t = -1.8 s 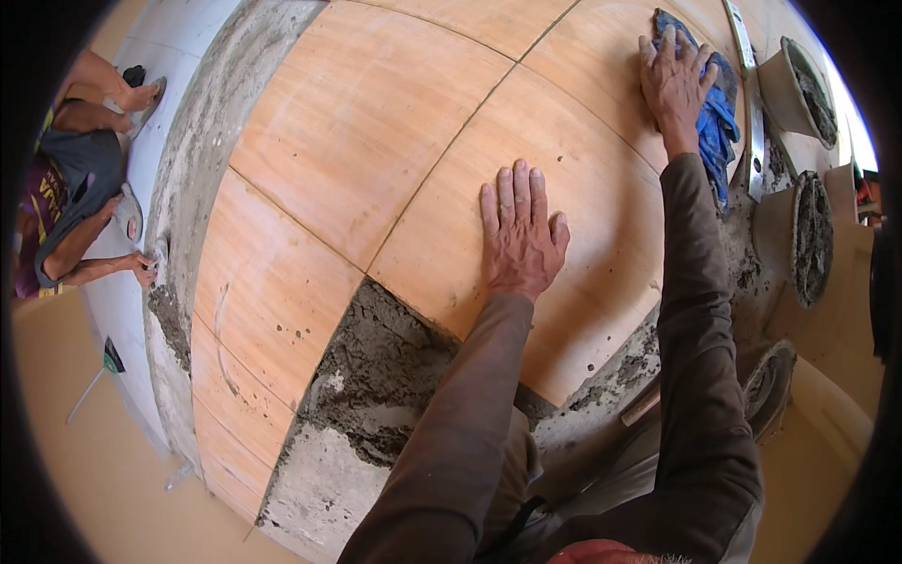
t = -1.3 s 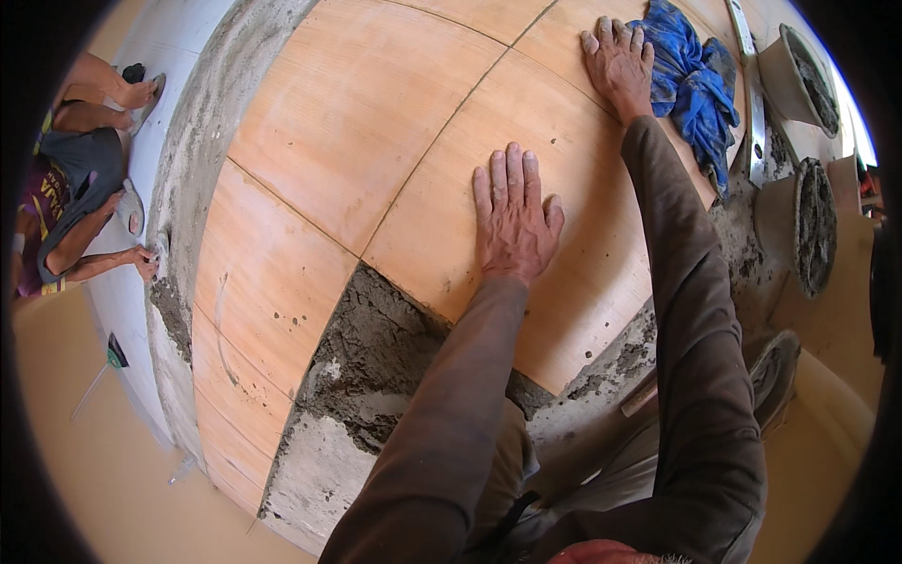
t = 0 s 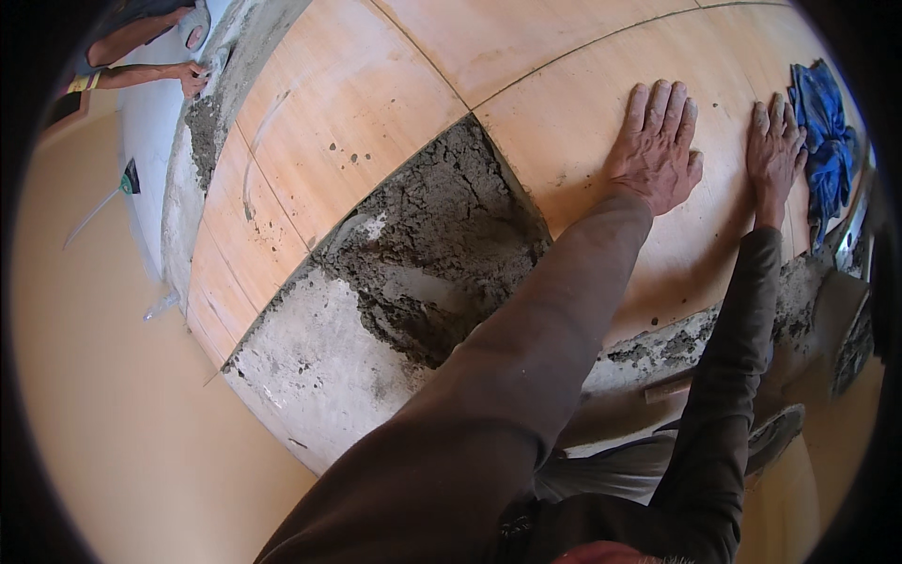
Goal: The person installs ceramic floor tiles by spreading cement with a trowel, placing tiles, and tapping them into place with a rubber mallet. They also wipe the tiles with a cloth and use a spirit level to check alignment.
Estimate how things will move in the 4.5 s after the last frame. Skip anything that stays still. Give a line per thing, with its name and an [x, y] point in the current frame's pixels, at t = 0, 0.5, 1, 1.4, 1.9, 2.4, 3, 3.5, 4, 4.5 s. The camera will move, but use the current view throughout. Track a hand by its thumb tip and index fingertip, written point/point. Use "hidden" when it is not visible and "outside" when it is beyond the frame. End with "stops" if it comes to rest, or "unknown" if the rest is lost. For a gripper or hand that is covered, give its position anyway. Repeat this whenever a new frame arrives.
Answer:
rubber mallet with wooden handle: [676, 384] [676, 384] [676, 384] [676, 384] [676, 384] [676, 384] [738, 369] [753, 371] [814, 154] [795, 99]
left hand: [702, 157]/[691, 102] [705, 157]/[694, 102] [695, 149]/[689, 98] outside outside [450, 28]/outside [459, 32]/outside [632, 81]/[608, 27] [664, 95]/[630, 35] [664, 99]/[628, 39]
right hand: [759, 111]/[782, 97] [761, 113]/[783, 98] [724, 139]/[749, 122] [719, 146]/[746, 129] [719, 146]/[745, 129] [722, 145]/[749, 130] [714, 357]/[720, 370] [727, 363]/[717, 355] [752, 177]/[761, 190] [749, 150]/[763, 174]

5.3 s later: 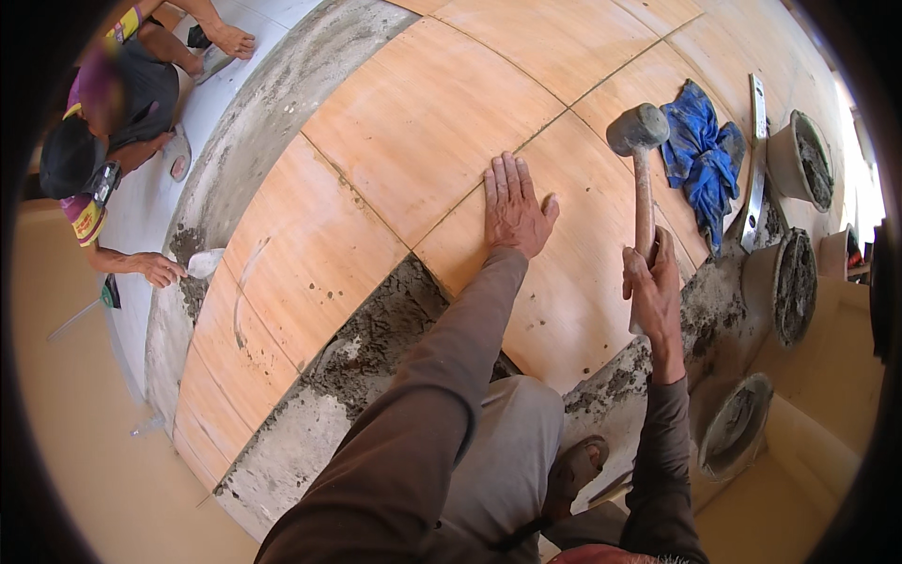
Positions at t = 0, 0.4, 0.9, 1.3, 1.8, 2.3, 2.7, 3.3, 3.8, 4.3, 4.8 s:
rubber mallet with wooden handle: [643, 183] [627, 131] outside outside outside [646, 70] [706, 82] [724, 132] [623, 159] [647, 145] [680, 135]
right hand: [629, 245]/[637, 235] [664, 184]/[670, 159] outside outside outside [648, 120]/[650, 140] [686, 102]/[688, 119] [702, 187]/[701, 193] [636, 219]/[654, 220] [647, 220]/[662, 221] [674, 199]/[688, 199]

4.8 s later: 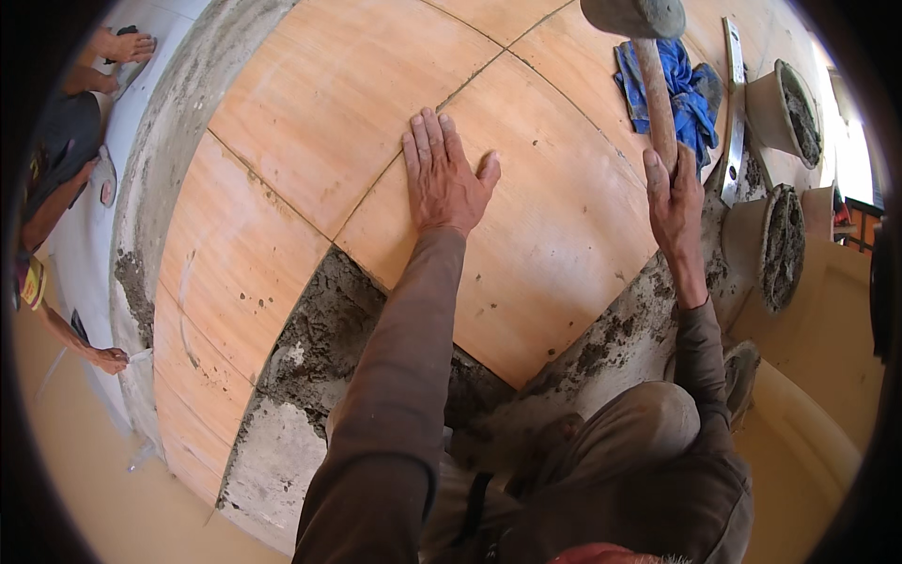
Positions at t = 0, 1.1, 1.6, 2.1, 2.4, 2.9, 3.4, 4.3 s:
blue cloth: [674, 96] [674, 96] [674, 96] [674, 96] [674, 96] [674, 96] [674, 96] [668, 153]
rubber mallet with wooden handle: [653, 75] [661, 95] [591, 102] [649, 156] [576, 153] [592, 182] [658, 370] [650, 364]
right hand: [644, 152]/[661, 152] [645, 143]/[654, 159] [598, 180]/[617, 191] [614, 221]/[618, 231] [561, 218]/[560, 220] [583, 243]/[595, 238] [639, 394]/[623, 399] [675, 156]/[683, 138]

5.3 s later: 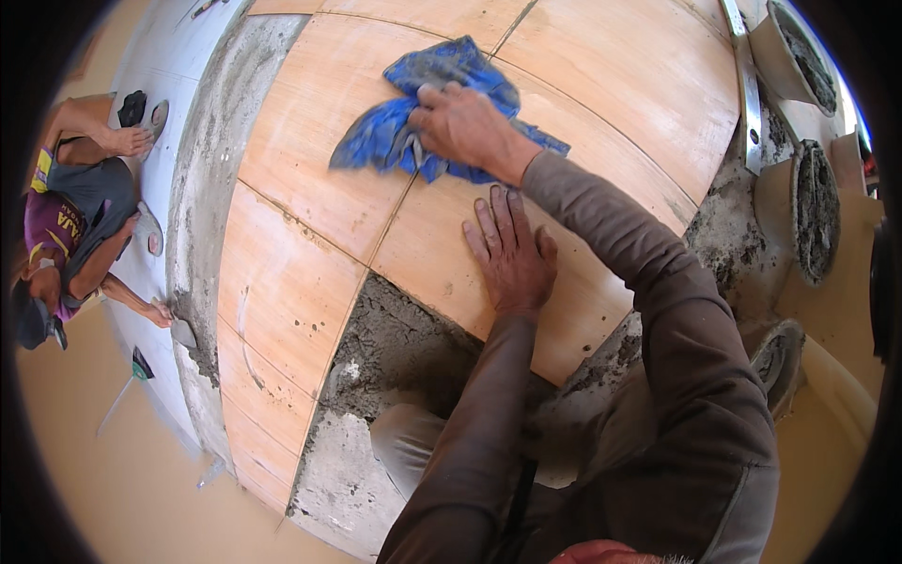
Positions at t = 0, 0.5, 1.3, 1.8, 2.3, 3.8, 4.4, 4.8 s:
blue cloth: [437, 116] [590, 6] [486, 62] [586, 14] [355, 108] [314, 114] stops
rubber mallet with wooden handle: hidden hidden hidden hidden hidden [709, 364] [711, 178] [615, 47]
left hand: [542, 234]/[510, 201] [553, 229]/[520, 192] [546, 230]/[512, 195] [553, 232]/[519, 194] [539, 238]/[511, 203] [611, 120]/[580, 74] [604, 104]/[565, 64] [610, 99]/[570, 59]
right hand: [425, 128]/[421, 115] outside [475, 55]/[479, 42] [541, 6]/outside [325, 95]/[335, 74] [684, 405]/[683, 398] [706, 247]/[707, 234] [649, 101]/[664, 92]

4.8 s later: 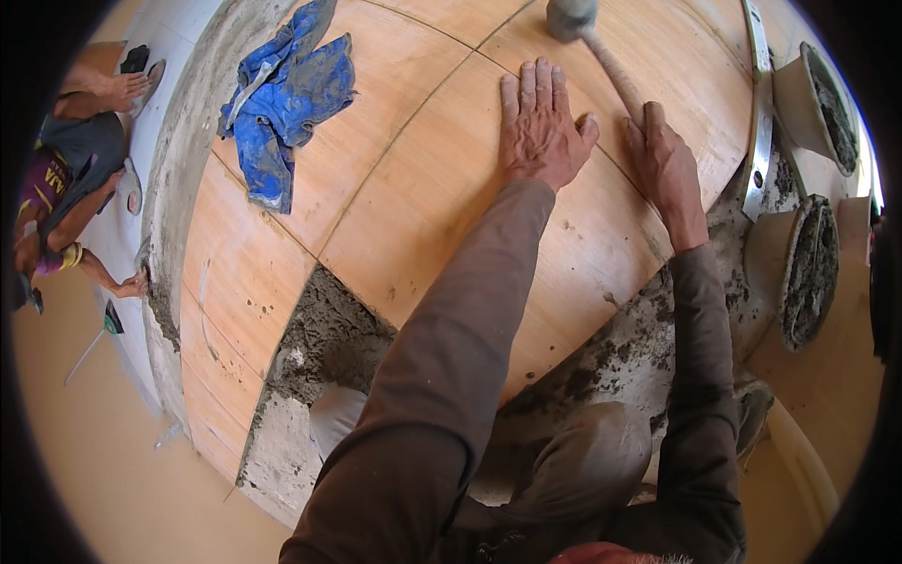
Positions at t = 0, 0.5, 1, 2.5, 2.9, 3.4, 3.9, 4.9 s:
rubber mallet with wooden handle: [603, 58] [635, 26] [604, 18] [709, 206] [671, 118] [650, 83] [632, 81] [552, 136]
right hand: [633, 121]/[652, 113] [631, 96]/[654, 100] [626, 104]/[649, 110] [669, 267]/[669, 267] [647, 169]/[645, 193] [619, 138]/[618, 151] [607, 138]/[612, 146] [562, 189]/[591, 192]

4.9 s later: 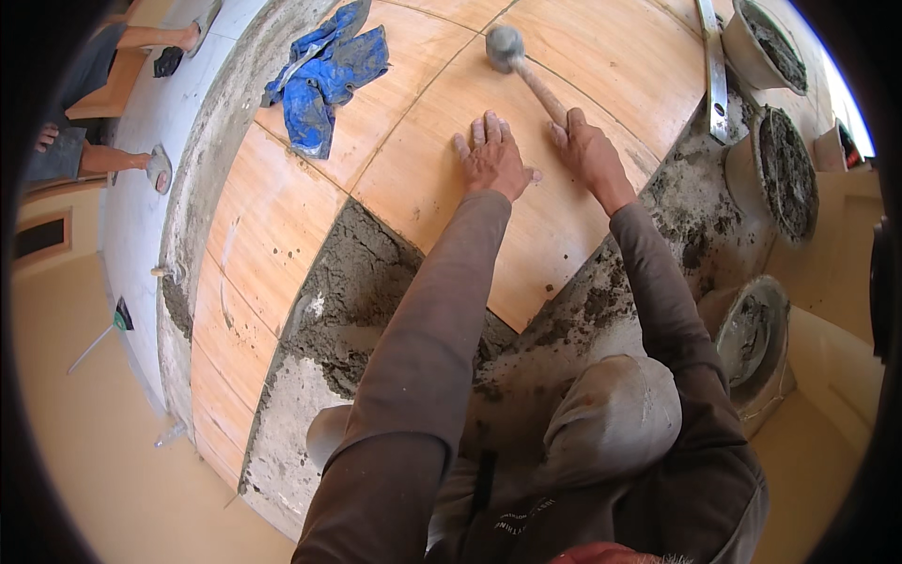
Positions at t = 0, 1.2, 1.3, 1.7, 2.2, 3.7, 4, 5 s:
blue cloth: [324, 76] [324, 76] [324, 76] [324, 76] [324, 76] [425, 42] [481, 9] [470, 54]
rubber mallet with wooden handle: [533, 82] [537, 79] [543, 77] [562, 98] [656, 284] hidden hidden hidden
right hand: [545, 118]/[570, 123] [559, 162]/[584, 164] [566, 167]/[591, 170] [575, 182]/[599, 187] [650, 332]/[642, 345] outside outside [426, 51]/[444, 22]

